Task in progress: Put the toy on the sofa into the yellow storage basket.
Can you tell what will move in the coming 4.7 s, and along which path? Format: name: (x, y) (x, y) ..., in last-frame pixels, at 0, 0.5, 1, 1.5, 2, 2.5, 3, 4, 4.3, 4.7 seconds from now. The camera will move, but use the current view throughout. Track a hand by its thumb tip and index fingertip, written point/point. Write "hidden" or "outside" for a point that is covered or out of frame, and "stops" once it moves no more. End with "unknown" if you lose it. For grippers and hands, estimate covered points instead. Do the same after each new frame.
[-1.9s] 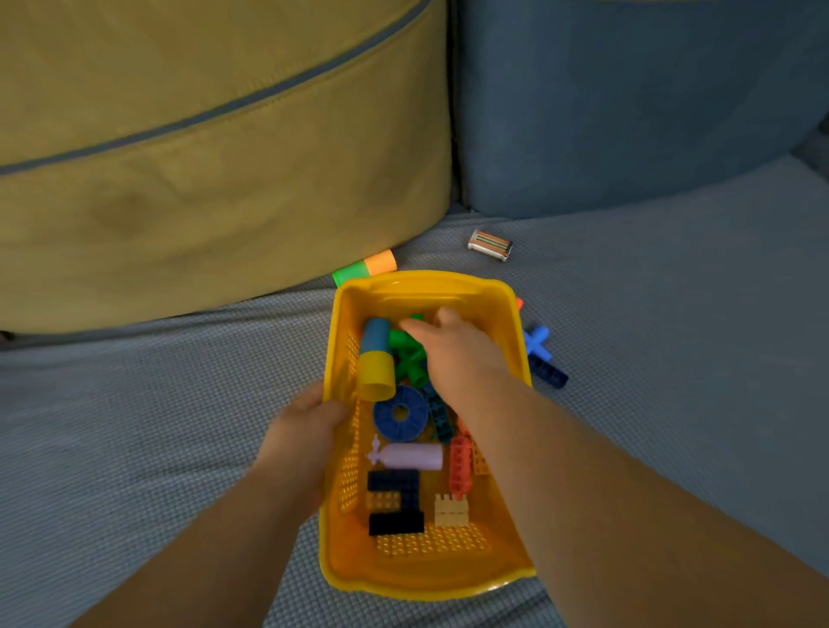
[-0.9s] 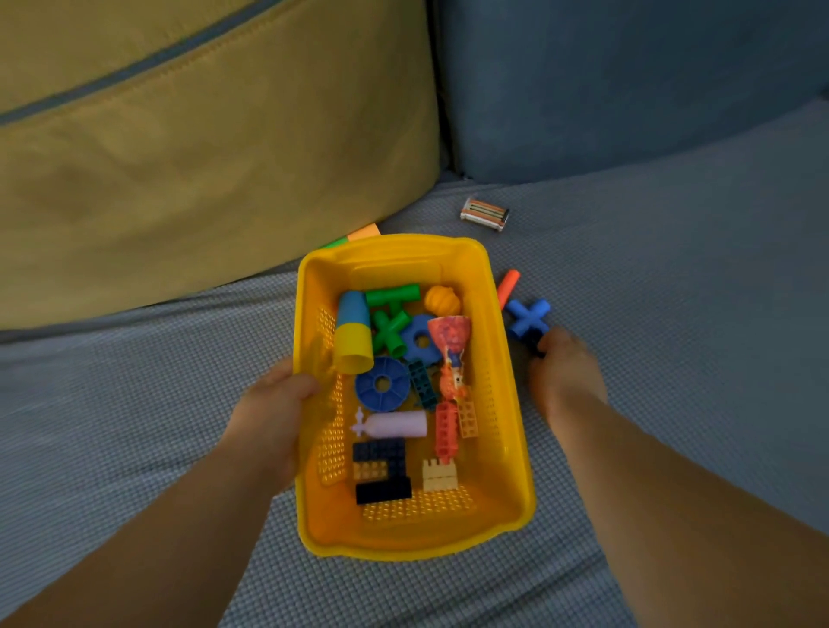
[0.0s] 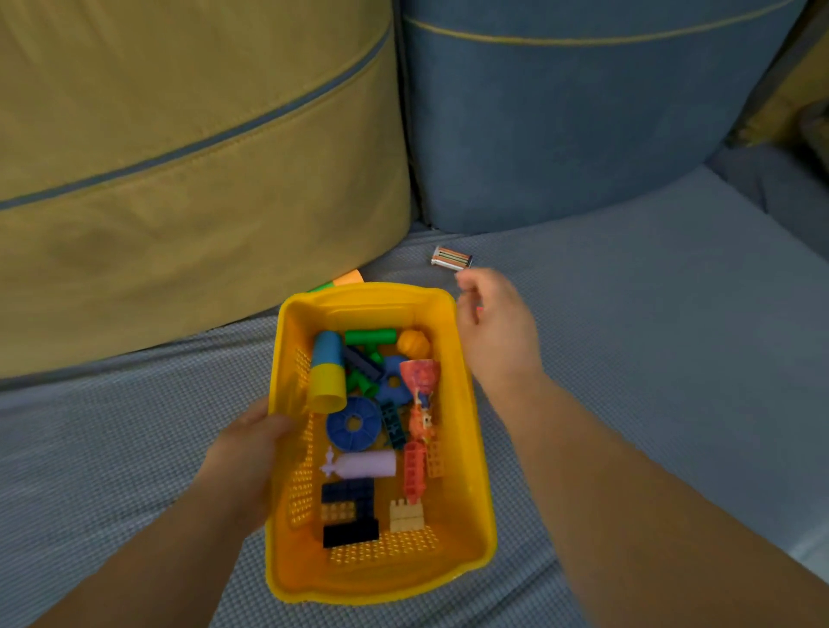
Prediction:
yellow storage basket: (378, 443) (385, 414) (400, 404) (388, 413) (367, 403) (356, 393) (326, 407) (288, 403) (287, 401) (322, 395)
long navy blue brick: (363, 363) (363, 347) (374, 340) (363, 346) (338, 339) (324, 330) (287, 338) (246, 343) (244, 344) (278, 337)
blue cross-shaped pipe connector: (486, 349) (478, 351) (479, 253) (391, 327) (369, 318) (353, 310) (326, 316) (275, 318) (274, 319) (311, 307)
orange-red tube: (474, 319) (474, 319) (474, 319) (474, 319) (471, 306) (439, 271) (326, 396) (279, 385) (278, 388) (314, 385)
green and orange stacked cups: (338, 281) (338, 281) (338, 281) (338, 281) hidden hidden hidden (349, 294) (358, 253) (317, 339)
left hand: (296, 420)/(308, 402) (305, 409)/(316, 390) (323, 401)/(333, 382) (313, 406)/(323, 387) (290, 399)/(302, 384) (277, 396)/(287, 378) (248, 410)/(259, 391) (195, 416)/(208, 396) (196, 415)/(206, 397) (237, 406)/(246, 390)
right hand: (467, 294)/(460, 271) (469, 363)/(479, 333) (466, 280)/(464, 265) (391, 346)/(373, 325) (455, 322)/(452, 299) (428, 266)/(427, 262) (310, 403)/(291, 374) (346, 289)/(351, 282) (362, 265)/(375, 239) (314, 351)/(344, 320)

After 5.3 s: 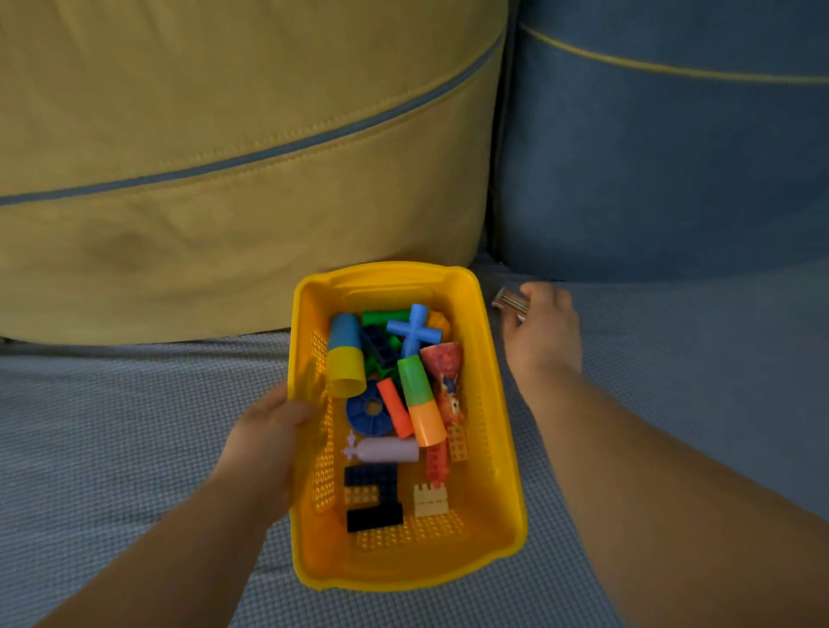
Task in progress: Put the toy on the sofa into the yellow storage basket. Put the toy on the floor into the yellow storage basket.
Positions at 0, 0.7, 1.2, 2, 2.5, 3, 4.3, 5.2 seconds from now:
yellow storage basket: (403, 425) (418, 417) (412, 448) hidden hidden hidden hidden hidden
long navy blue brick: (378, 347) (390, 343) (380, 365) hidden hidden hidden hidden hidden
blue cross-shaped pipe connector: (414, 331) (430, 326) (428, 348) hidden hidden hidden hidden hidden
orange-red tube: (395, 408) (410, 398) (403, 429) hidden hidden hidden hidden hidden
green and orange stacked cups: (421, 401) (434, 395) (432, 422) hidden hidden hidden hidden hidden
small striped rectangular toy: (513, 303) (520, 293) (526, 285) outside hidden hidden hidden hidden
left hand: (316, 409)/(330, 392) (333, 404)/(349, 389) (317, 424)/(334, 402) unknown
right hand: (511, 304)/(528, 282) (511, 323)/(515, 316) (543, 289)/(540, 276) unknown

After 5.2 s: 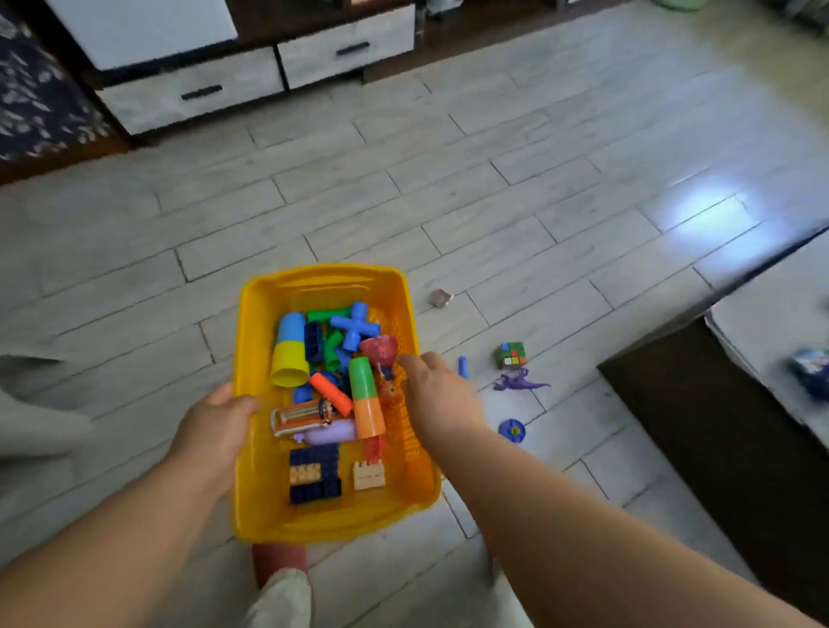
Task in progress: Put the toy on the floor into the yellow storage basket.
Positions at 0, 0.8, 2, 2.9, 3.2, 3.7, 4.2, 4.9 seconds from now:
yellow storage basket: (333, 401) (309, 425) (338, 385) (343, 397) (343, 405) (345, 412) (346, 414) (358, 420)
long navy blue brick: (315, 342) (300, 388) (327, 363) (337, 371) (337, 379) (340, 387) (338, 390) (355, 393)
blue cross-shaped pipe connector: (355, 326) (324, 377) (346, 355) (357, 365) (357, 374) (360, 381) (358, 385) (375, 388)
orange-red tube: (332, 394) (311, 419) (333, 382) (343, 394) (343, 402) (345, 409) (344, 413) (359, 417)
green and orange stacked cups: (367, 398) (331, 421) (349, 371) (358, 400) (357, 409) (359, 416) (358, 418) (374, 417)
small striped rectangular toy: (302, 417) (293, 433) (323, 395) (327, 402) (327, 410) (329, 416) (328, 420) (343, 424)
blue spoked wheel: (373, 380) (373, 380) (343, 395) (329, 421) (328, 429) (330, 435) (330, 438) (343, 443)
pale pink cup: hidden hidden hidden (394, 441) (393, 444) (391, 448) (367, 422) (367, 457)
left hand: (259, 398)/(264, 383) (267, 425)/(273, 418) (305, 386)/(309, 381) (311, 393)/(314, 385) (312, 399)/(317, 392) (314, 405)/(320, 400) (314, 408)/(320, 400) (329, 411)/(334, 406)
right hand: (417, 382)/(401, 355) (346, 405)/(350, 380) (331, 406)/(339, 375) (396, 403)/(405, 392) (385, 437)/(396, 423) (389, 429)/(394, 429) (363, 419)/(377, 407) (429, 441)/(442, 423)

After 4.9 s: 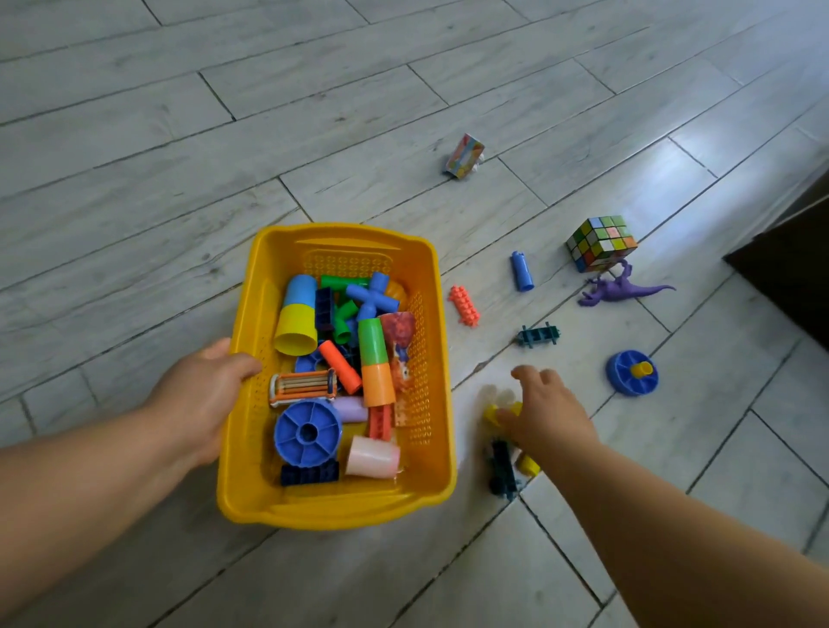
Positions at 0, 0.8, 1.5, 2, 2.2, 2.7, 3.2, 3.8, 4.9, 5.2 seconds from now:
yellow storage basket: (339, 375) (361, 358) (347, 356) (348, 382) (356, 384) (359, 389) (424, 384) (489, 369) (553, 335) (574, 337)
long navy blue brick: (324, 312) (339, 296) (328, 296) (334, 317) (339, 318) (345, 306) (409, 309) (466, 302) (529, 278) (556, 277)
blue cross-shaped pipe connector: (372, 298) (384, 280) (377, 282) (381, 304) (386, 305) (394, 302) (459, 299) (513, 293) (570, 265) (595, 268)
orange-red tube: (341, 366) (357, 350) (335, 336) (339, 355) (344, 356) (350, 357) (413, 349) (471, 342) (539, 316) (562, 316)
green and orange stacked cups: (376, 364) (392, 347) (381, 349) (385, 371) (390, 372) (423, 371) (458, 371) (516, 360) (579, 330) (597, 334)
small striped rectangular toy: (303, 387) (321, 370) (310, 372) (313, 393) (319, 394) (308, 408) (373, 390) (435, 378) (508, 352) (530, 349)
blue spoked wheel: (307, 433) (328, 416) (315, 418) (317, 440) (323, 441) (327, 444) (386, 435) (452, 420) (528, 387) (546, 385)
pale pink cup: (373, 458) (394, 439) (382, 443) (387, 466) (392, 467) (397, 471) (463, 468) (531, 452) (611, 404) (632, 408)
yellow branched pipe: (510, 427) (422, 289) (365, 378) (370, 399) (374, 398) (370, 399) (451, 394) (523, 385) (600, 350) (630, 351)
dark teal chassis brick: (501, 469) (501, 469) (501, 469) (476, 447) (487, 382) (327, 380) (419, 374) (513, 366) (612, 322) (650, 320)
red chassis brick: (552, 412) (552, 412) (552, 412) (552, 412) (552, 412) (552, 412) (564, 405) (632, 299) (631, 358) (654, 365)
left hand: (262, 359)/(276, 345) (282, 347)/(297, 335) (270, 346)/(282, 331) (273, 366)/(290, 352) (279, 365)/(294, 352) (281, 371)/(300, 355) (345, 360)/(362, 348) (412, 351)/(430, 340) (485, 324)/(502, 312) (508, 322)/(525, 305)
right hand: (495, 407)/(513, 369) (407, 300)/(423, 274) (478, 343)/(496, 310) (464, 456)/(460, 412) (474, 388)/(483, 381) (319, 358)/(340, 315) (553, 391)/(573, 371) (593, 293)/(610, 272) (615, 349)/(628, 321) (622, 365)/(624, 335)

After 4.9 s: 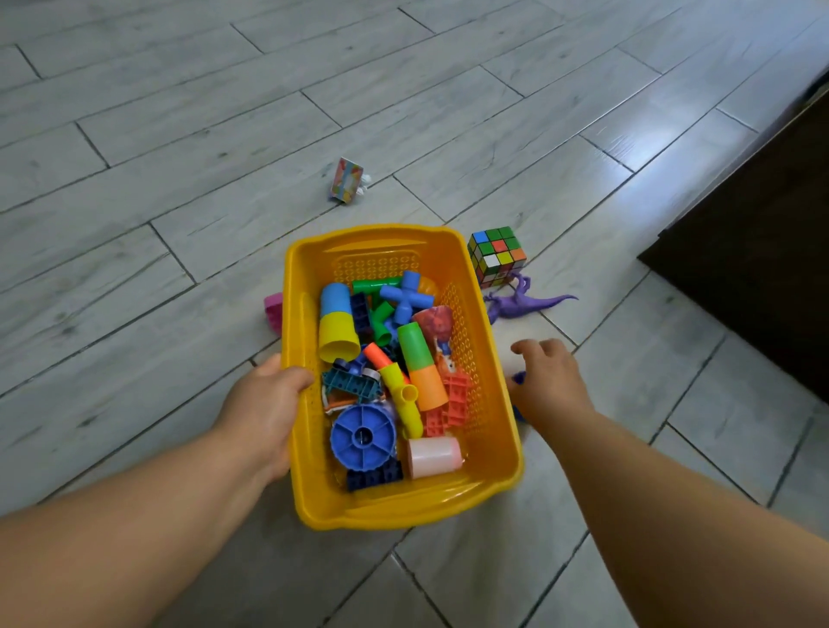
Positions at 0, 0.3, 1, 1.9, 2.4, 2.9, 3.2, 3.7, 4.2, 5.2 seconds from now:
yellow storage basket: (394, 375) (418, 375) (442, 341) (169, 270) (61, 321) (118, 335) (125, 330) (98, 321) (115, 323) (179, 321)
long navy blue brick: (361, 315) (391, 311) hidden hidden hidden hidden hidden hidden hidden hidden
blue cross-shaped pipe connector: (407, 297) (437, 296) (479, 264) (212, 198) (125, 239) (158, 257) (161, 255) (136, 245) (152, 245) (216, 249)
orange-red tube: (377, 356) (402, 353) hidden hidden hidden hidden hidden hidden hidden hidden
green and orange stacked cups: (422, 366) (445, 369) hidden (221, 269) (127, 313) (133, 307) (137, 304) (143, 298) (159, 298) (217, 298)
small striped rectangular toy: (339, 400) (361, 395) (390, 352) (124, 293) (8, 334) (60, 352) (67, 347) (41, 338) (58, 338) (125, 335)
blue spoked wheel: (363, 438) (380, 435) (407, 392) (139, 326) (24, 373) (71, 385) (78, 380) (56, 372) (73, 371) (136, 371)
pale pink cup: (434, 456) (451, 459) (470, 425) (213, 351) (109, 400) (144, 407) (150, 402) (131, 391) (146, 391) (206, 395)
yellow branched pipe: (403, 399) (423, 400) (453, 385) (191, 296) (90, 341) (130, 354) (137, 350) (115, 339) (130, 341) (192, 342)
dark teal chassis brick: (351, 382) (382, 377) (408, 330) (121, 265) (9, 311) (48, 323) (53, 318) (30, 310) (48, 310) (122, 309)
red chassis brick: (449, 401) (495, 403) hidden (199, 275) (103, 327) (102, 325) (101, 323) (100, 320) (113, 319) (187, 329)
blue wheel with yellow peg: (521, 394) (521, 380) (429, 290) (171, 230) (70, 273) (111, 290) (119, 286) (92, 277) (111, 278) (177, 278)
teal and cream block: hidden hidden hidden (300, 356) (285, 363) (102, 290) (141, 325) (137, 323) (153, 323) (216, 328)
bright pink block: (275, 312) (275, 312) (275, 312) (275, 312) (275, 312) (275, 312) (275, 312) (271, 319) (276, 246) (268, 304)
left hand: (313, 372)/(328, 357) (335, 367)/(352, 347) (367, 327)/(384, 309) (82, 259)/(95, 241) outside (24, 326)/(43, 310) (40, 323)/(54, 303) (8, 311)/(26, 294) (30, 313)/(42, 291) (96, 307)/(113, 287)
right hand: (496, 375)/(514, 342) (511, 390)/(516, 356) (407, 311)/(417, 238) (313, 323)/(328, 292) (285, 360)/(298, 342) (123, 324)/(113, 263) (155, 342)/(133, 289) (248, 315)/(239, 277) (233, 232)/(238, 221) (315, 347)/(318, 324)

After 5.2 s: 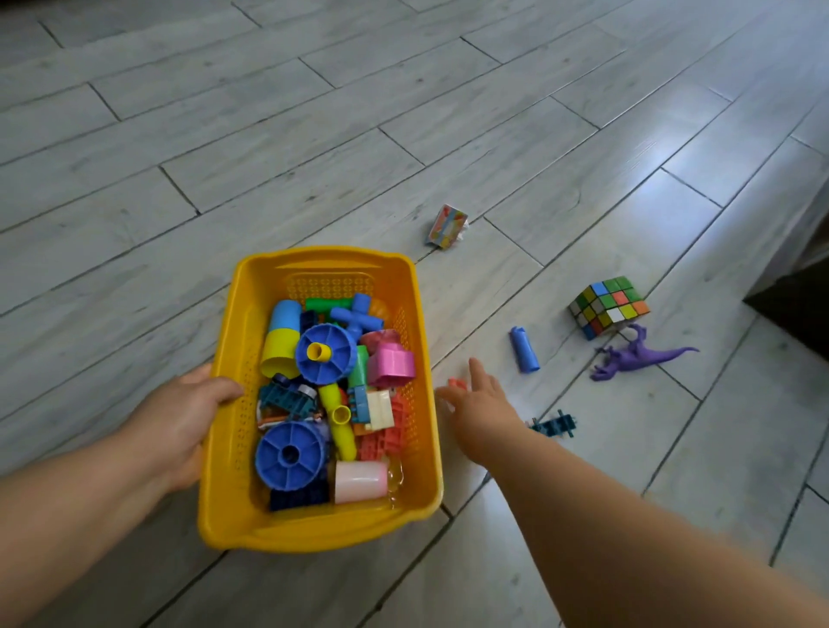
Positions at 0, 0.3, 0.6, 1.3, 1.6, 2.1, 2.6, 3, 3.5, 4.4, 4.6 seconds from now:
yellow storage basket: (324, 398) (326, 406) (360, 395) (412, 383) (410, 394) (402, 379) (391, 343) (359, 293) (392, 341) (405, 343) (384, 337)
blue cross-shaped pipe connector: (356, 317) (359, 325) (388, 320) (443, 314) (445, 323) (431, 309) (420, 269) (384, 215) (415, 265) (406, 258) (404, 256)
green and orange stacked cups: (359, 370) (360, 378) (390, 373) (442, 366) (443, 375) (433, 363) (417, 333) (384, 284) (420, 325) (428, 329) (411, 320)
small striped rectangular toy: (275, 417) (275, 425) (308, 416) (363, 406) (364, 412) (353, 399) (337, 357) (299, 309) (344, 353) (357, 352) (338, 347)
blue spoked wheel: (289, 456) (291, 464) (323, 455) (376, 440) (375, 449) (367, 435) (348, 394) (312, 345) (359, 386) (373, 385) (356, 380)
pale pink cup: (360, 480) (362, 488) (394, 480) (444, 473) (442, 482) (434, 464) (412, 428) (377, 376) (424, 411) (436, 405) (418, 396)
yellow branched pipe: (338, 420) (339, 428) (371, 420) (422, 408) (421, 415) (412, 400) (396, 364) (362, 314) (400, 355) (412, 354) (394, 347)
dark teal chassis brick: (288, 398) (288, 405) (321, 398) (375, 386) (376, 392) (367, 382) (351, 342) (314, 292) (356, 337) (368, 339) (350, 334)
red chassis brick: (387, 433) (389, 441) (419, 435) (458, 429) (475, 427) (465, 413) hidden hidden hidden hidden hidden
blue wheel with yellow peg: (325, 354) (326, 360) (359, 354) (412, 345) (414, 355) (402, 341) (389, 304) (354, 252) (388, 300) (399, 303) (379, 297)
teal and cream block: (370, 408) (373, 415) (405, 409) (458, 405) (459, 415) (449, 400) (431, 370) (396, 316) (438, 356) (447, 355) (430, 348)
bright pink block: (390, 365) (393, 373) (425, 369) (485, 362) (492, 375) (473, 357) (438, 312) (402, 246) (453, 295) (442, 286) (439, 284)
narrow coral red brick: (459, 387) (471, 371) (485, 353) (456, 446) (450, 451) (442, 434) (421, 399) (384, 346) (429, 385) (439, 381) (422, 373)
dark teal chassis brick: (554, 425) (554, 425) (554, 425) (554, 425) (533, 426) (529, 315) (428, 290) (396, 246) (417, 289) stops
short blue tube: (523, 348) (523, 348) (523, 348) (523, 348) (523, 348) (523, 348) (523, 348) (523, 348) (520, 350) (402, 272) (391, 270)
left hand: (244, 387)/(260, 365) (248, 395)/(263, 374) (280, 386)/(296, 369) (339, 371)/(351, 351) (342, 378)/(355, 359) (329, 368)/(343, 347) (318, 328)/(331, 311) (280, 278)/(294, 262) (324, 323)/(335, 309) (336, 333)/(352, 311) (320, 328)/(333, 309)
right hand: (442, 411)/(435, 383) (447, 436)/(447, 400) (480, 350)/(475, 327) (488, 372)/(473, 329) (545, 428)/(532, 383) (522, 315)/(537, 295) (457, 258)/(468, 242) (510, 215)/(517, 195) (522, 320)/(537, 300) (407, 258)/(400, 227) (445, 193)/(451, 171)

